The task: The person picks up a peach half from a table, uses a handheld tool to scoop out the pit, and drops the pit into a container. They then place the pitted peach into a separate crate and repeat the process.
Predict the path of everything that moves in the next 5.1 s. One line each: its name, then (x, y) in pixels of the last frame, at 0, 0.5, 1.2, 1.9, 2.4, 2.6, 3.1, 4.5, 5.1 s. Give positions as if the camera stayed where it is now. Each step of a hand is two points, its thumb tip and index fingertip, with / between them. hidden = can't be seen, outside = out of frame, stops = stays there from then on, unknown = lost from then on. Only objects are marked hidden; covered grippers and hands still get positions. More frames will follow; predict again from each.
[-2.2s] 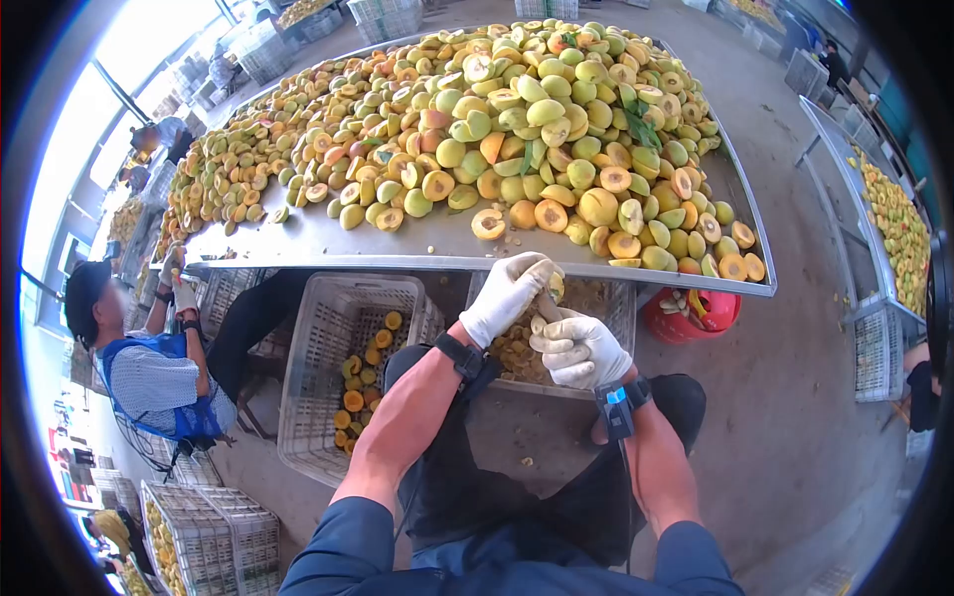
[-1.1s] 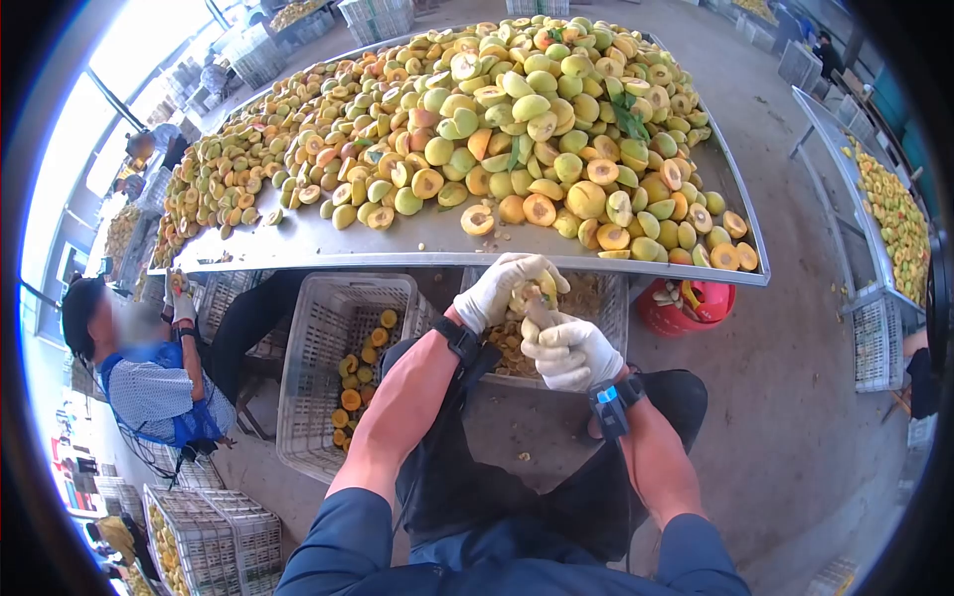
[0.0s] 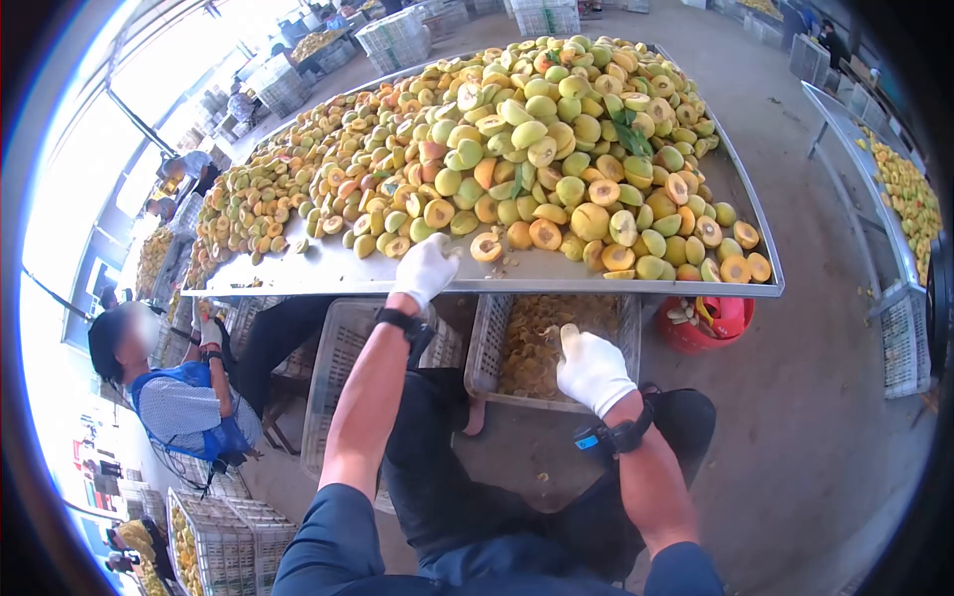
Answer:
metal pitting tool: (559, 334) (555, 314) (529, 317) (528, 315) (527, 333) (526, 336) (521, 341) (492, 316) (522, 324)
yellow peach half: (486, 247) (494, 246) (514, 291) (517, 294) (523, 308) (524, 312) (523, 313) (486, 287) (522, 301)
left hand: (458, 252)/(444, 241) (499, 256)/(486, 235) (497, 269)/(523, 262) (499, 275)/(523, 270) (523, 285)/(537, 308) (531, 293)/(538, 314) (522, 292)/(534, 310) (479, 275)/(502, 272) (520, 280)/(541, 293)
right hand: (569, 354)/(571, 343) (564, 340)/(568, 323) (526, 331)/(533, 320) (526, 333)/(533, 320) (523, 352)/(526, 335) (527, 357)/(531, 341) (518, 363)/(517, 354) (499, 333)/(494, 337) (527, 344)/(523, 347)

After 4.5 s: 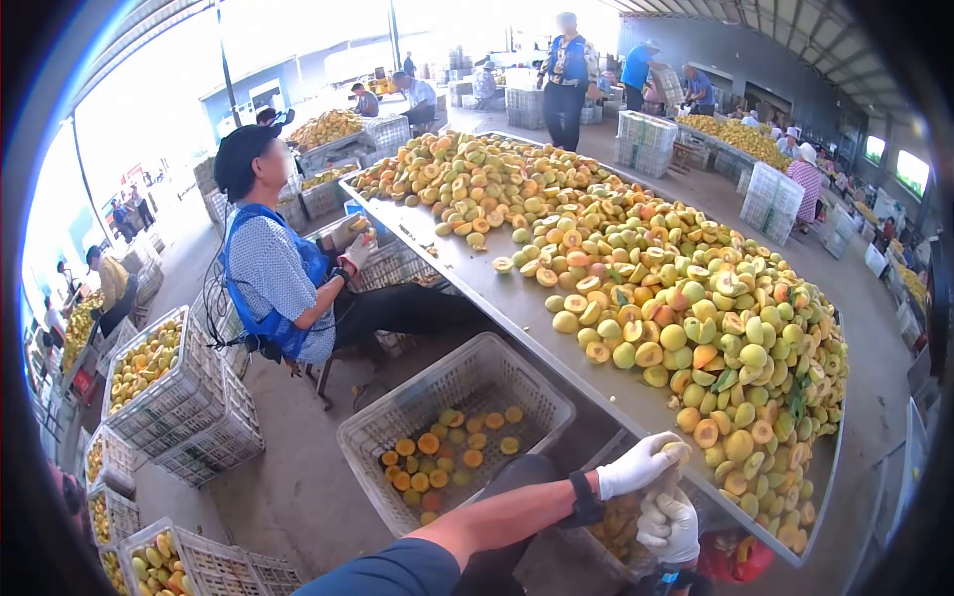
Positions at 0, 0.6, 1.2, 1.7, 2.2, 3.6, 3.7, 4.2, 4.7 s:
metal pitting tool: (669, 480) (681, 497) (680, 504) (676, 520) (658, 509) (668, 487) (666, 484) (681, 477) (694, 480)
yellow peach half: (675, 454) (686, 480) (689, 486) (670, 460) hidden hidden hidden hidden hidden
yellow peach half: (648, 355) (648, 355) (648, 355) (648, 355) (648, 355) (641, 429) (647, 440) (664, 463) (683, 465)
left hand: (682, 445)/(689, 450) (700, 467)/(697, 481) (701, 465)/(694, 490) (675, 464)/(669, 457) (574, 391)/(556, 380) (638, 399)/(655, 421) (643, 411)/(661, 429) (677, 434)/(679, 456) (692, 452)/(685, 456)
right hand: (665, 494)/(658, 494) (673, 513)/(669, 513) (680, 517)/(670, 517) (668, 532)/(683, 517) (659, 527)/(664, 520) (660, 504)/(671, 488) (657, 502)/(668, 489) (665, 491)/(682, 476) (689, 471)/(685, 472)

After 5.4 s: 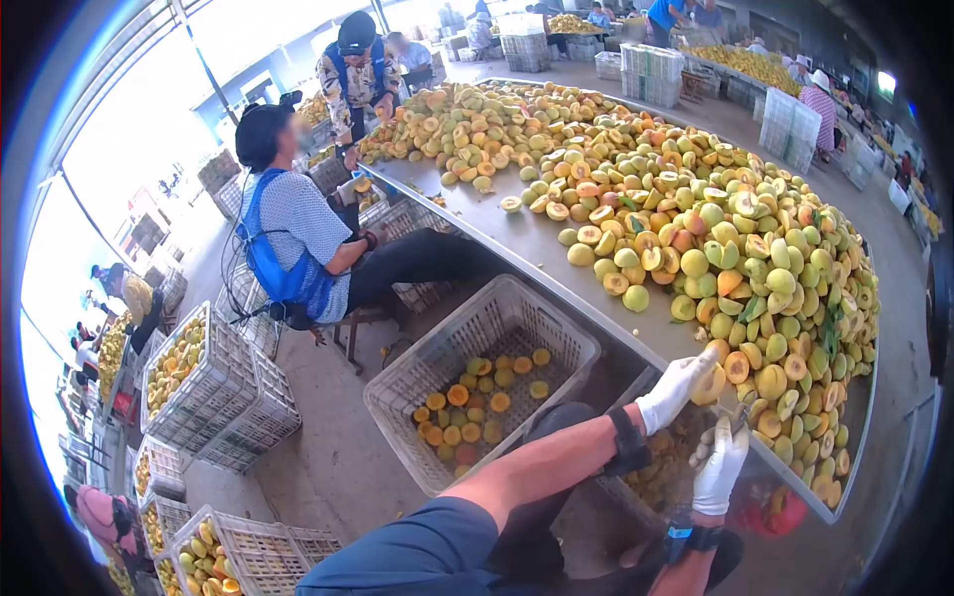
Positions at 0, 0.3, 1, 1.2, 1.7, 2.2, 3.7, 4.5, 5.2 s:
metal pitting tool: (738, 419) (735, 417) (708, 421) (707, 421) (701, 421) (699, 436) (707, 434) (696, 432) (694, 442)
yellow peach half: (707, 383) (705, 386) (703, 394) (704, 401) (702, 403) (713, 405) (722, 413) (707, 405) (707, 425)
left hand: (714, 349)/(719, 376) (708, 347)/(715, 383) (704, 363)/(715, 383) (705, 368)/(713, 385) (701, 374)/(704, 382) (710, 411)/(714, 399) (722, 390)/(726, 405) (715, 392)/(712, 395) (720, 406)/(712, 425)
right hand: (725, 417)/(720, 415) (718, 424)/(720, 416) (696, 435)/(710, 433) (695, 434)/(709, 434) (689, 439)/(701, 434) (680, 443)/(685, 433) (692, 455)/(691, 452) (681, 447)/(680, 455) (687, 458)/(684, 463)

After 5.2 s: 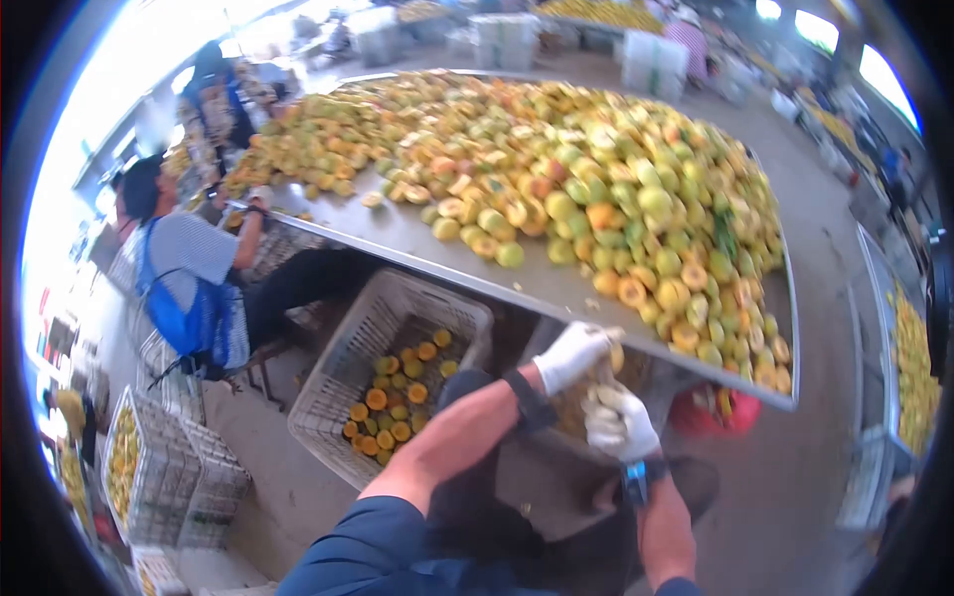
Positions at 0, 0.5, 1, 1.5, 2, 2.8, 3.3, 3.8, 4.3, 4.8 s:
metal pitting tool: (604, 374) (612, 377) (628, 384) (654, 380) (645, 372) (629, 367) (610, 354) (609, 356) (613, 361) (619, 363)
yellow peach half: (613, 355) (614, 361) (584, 340) hidden hidden hidden hidden hidden hidden hidden
orange peach half: (607, 282) (607, 282) (607, 282) (607, 282) (607, 281) (580, 298) (592, 329) (595, 340) (603, 339) (614, 338)
left hand: (620, 332)/(620, 353) (625, 333)/(623, 359) (590, 314)/(591, 316) (441, 294)/(420, 292) (606, 293)/(605, 276) (575, 273)/(590, 291) (595, 296)/(612, 325) (598, 309)/(611, 330) (617, 315)/(618, 335) (623, 323)/(616, 325)
right hand: (603, 391)/(601, 397) (613, 393)/(603, 401) (630, 406)/(634, 380) (661, 409)/(665, 375) (652, 398)/(652, 364) (633, 388)/(637, 356) (604, 371)/(617, 344) (602, 374)/(615, 353) (607, 376)/(615, 367) (608, 380)/(611, 376)

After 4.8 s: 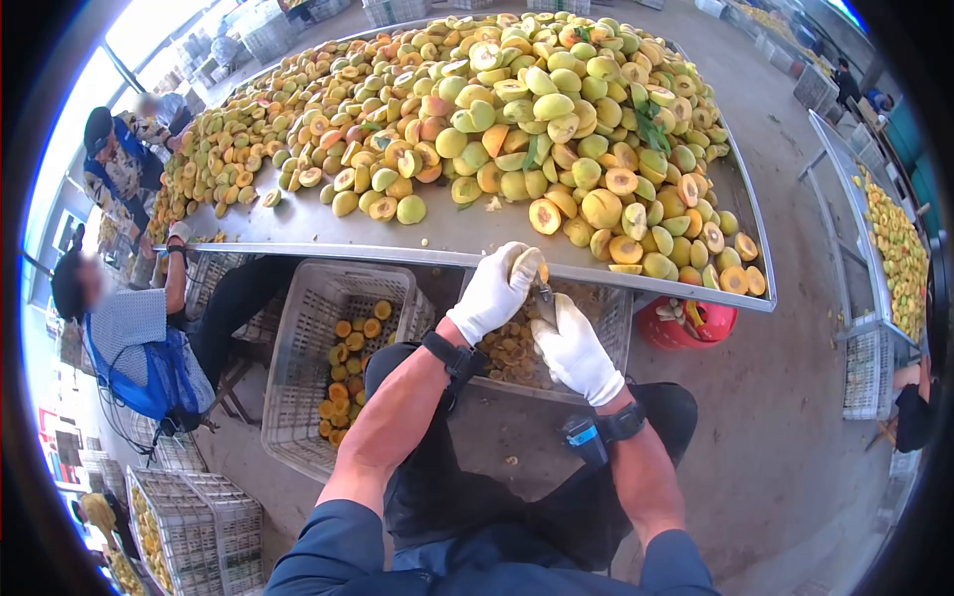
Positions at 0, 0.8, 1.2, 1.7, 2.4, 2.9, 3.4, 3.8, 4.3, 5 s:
metal pitting tool: (544, 304) (541, 320) (546, 316) (541, 318) (540, 323) (577, 322) (548, 305) (534, 311) (573, 328) (539, 322)
orange peach half: (538, 273) (539, 286) (543, 287) (540, 286) (541, 294) (514, 266) (523, 266) (519, 256) (492, 238) hidden
left hand: (537, 257)/(534, 259) (542, 271)/(538, 278) (539, 264)/(551, 295) (537, 254)/(554, 296) (550, 264)/(553, 302) (503, 230)/(531, 258) (526, 238)/(540, 256) (537, 245)/(535, 247) (506, 216)/(515, 227) (373, 251)/(362, 250)
right hand: (534, 327)/(539, 321) (537, 330)/(539, 313) (547, 340)/(531, 336) (534, 341)/(528, 333) (556, 341)/(526, 347) (578, 342)/(580, 328) (540, 334)/(548, 334) (524, 331)/(527, 329) (585, 349)/(586, 340) (552, 343)/(556, 333)

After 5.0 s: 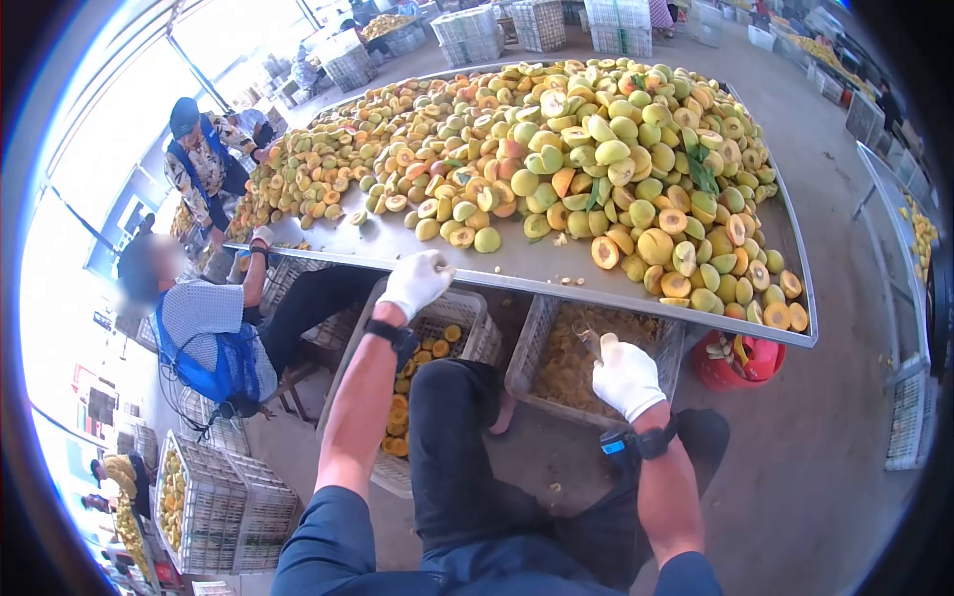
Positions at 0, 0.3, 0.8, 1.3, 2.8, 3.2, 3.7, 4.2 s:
green-skinned peach half: (486, 240) (492, 238) (494, 240) (569, 295) (588, 316) (570, 303) (582, 312) (580, 316)
left hand: (452, 270)/(442, 269) (492, 246)/(496, 225) (502, 245)/(487, 242) (547, 271)/(590, 288) (592, 306)/(594, 312) (582, 292)/(585, 303) (588, 301)/(591, 312) (586, 301)/(589, 315)
right hand: (601, 363)/(607, 356) (611, 373)/(618, 368) (608, 369)/(615, 363) (592, 346)/(601, 330) (581, 360)/(583, 344) (574, 355)/(583, 345) (577, 359)/(583, 349) (573, 363)/(580, 352)

